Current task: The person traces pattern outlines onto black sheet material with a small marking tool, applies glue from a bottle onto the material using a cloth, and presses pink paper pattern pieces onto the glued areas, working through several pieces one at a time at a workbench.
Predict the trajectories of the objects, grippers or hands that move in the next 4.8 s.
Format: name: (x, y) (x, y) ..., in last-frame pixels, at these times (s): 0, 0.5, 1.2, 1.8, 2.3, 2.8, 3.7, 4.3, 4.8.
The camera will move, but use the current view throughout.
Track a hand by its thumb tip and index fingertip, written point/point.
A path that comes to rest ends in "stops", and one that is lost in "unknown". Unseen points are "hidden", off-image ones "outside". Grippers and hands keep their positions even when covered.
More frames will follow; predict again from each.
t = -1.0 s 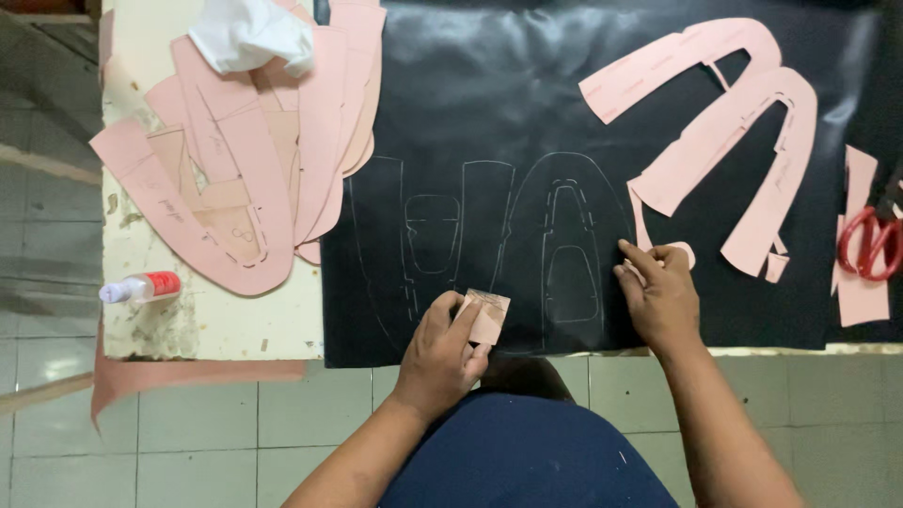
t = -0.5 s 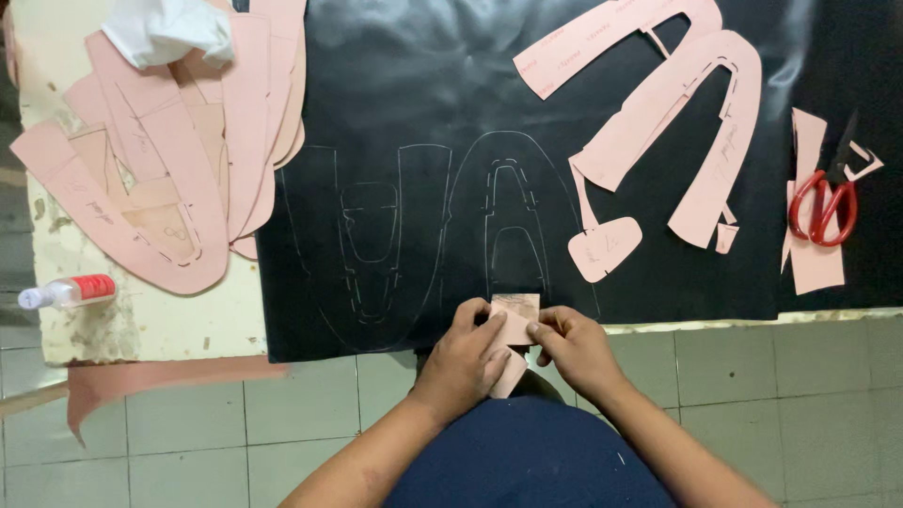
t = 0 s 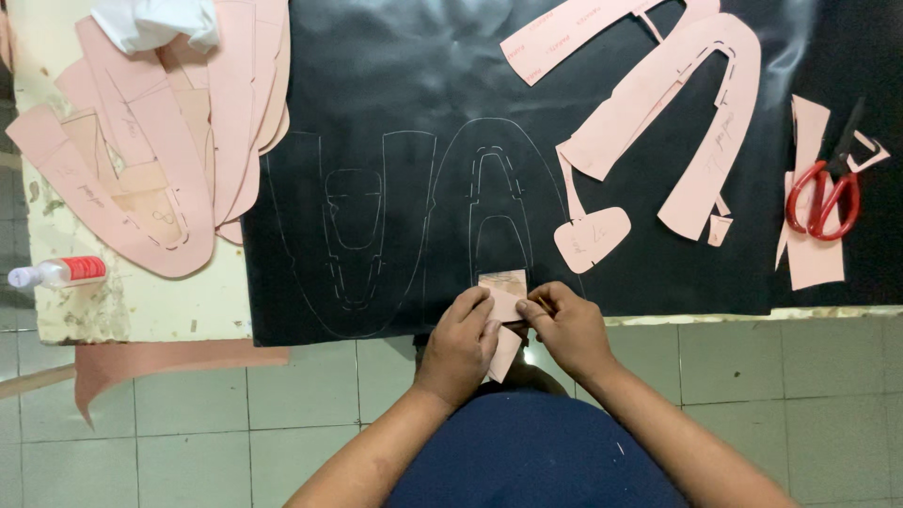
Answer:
small notched pink paper pattern piece: (502, 320) (499, 319) (501, 319) (500, 319) (501, 321) (500, 320) (500, 319) (479, 334) (595, 225)
thin marking tool: (543, 303) (543, 308) (536, 301) (538, 271) (510, 276) (537, 278) (542, 276) (554, 282) (668, 236)
left hand: (495, 325)/(490, 298) (494, 322)/(489, 296) (493, 321)/(490, 295) (494, 320)/(492, 297) (496, 319)/(492, 298) (494, 319)/(489, 297) (494, 321)/(490, 295) (477, 352)/(472, 314) unknown
right hand: (521, 303)/(530, 303) (521, 310)/(530, 286) (521, 311)/(529, 285) (547, 273)/(538, 267) (512, 281)/(502, 272) (531, 279)/(523, 271) (537, 276)/(531, 270) (557, 295)/(548, 274) (641, 242)/(631, 238)

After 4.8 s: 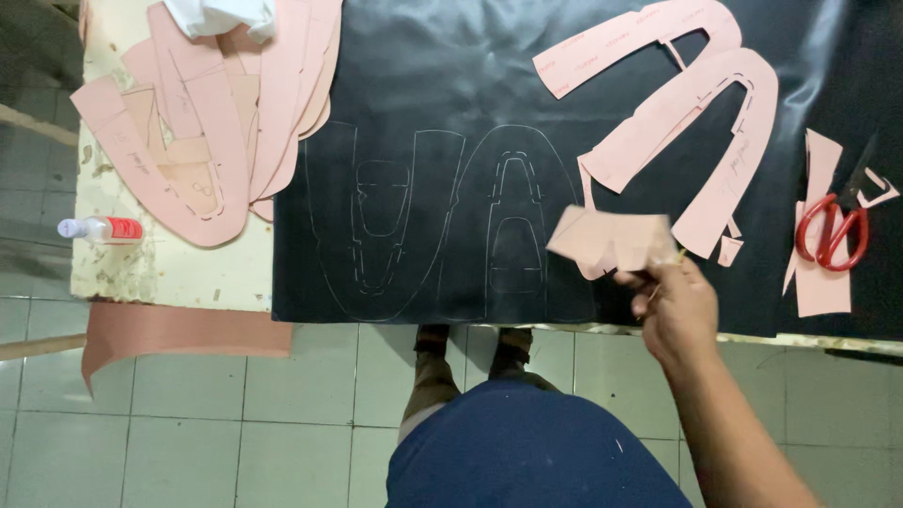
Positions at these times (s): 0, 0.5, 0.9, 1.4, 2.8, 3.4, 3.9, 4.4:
small notched pink paper pattern piece: (610, 240) (546, 267) (502, 327) (437, 290) (437, 292) (437, 291) (437, 289) (537, 281)
thin marking tool: (680, 255) (628, 251) (588, 248) (539, 244) (532, 257) (529, 257) (556, 283) hidden
right hand: (653, 259)/(643, 254) (592, 275)/(588, 277) (531, 289)/(528, 289) (522, 252)/(518, 250) (507, 267)/(508, 264) (515, 264)/(516, 261) (561, 262)/(547, 271) (558, 309)/(557, 300)

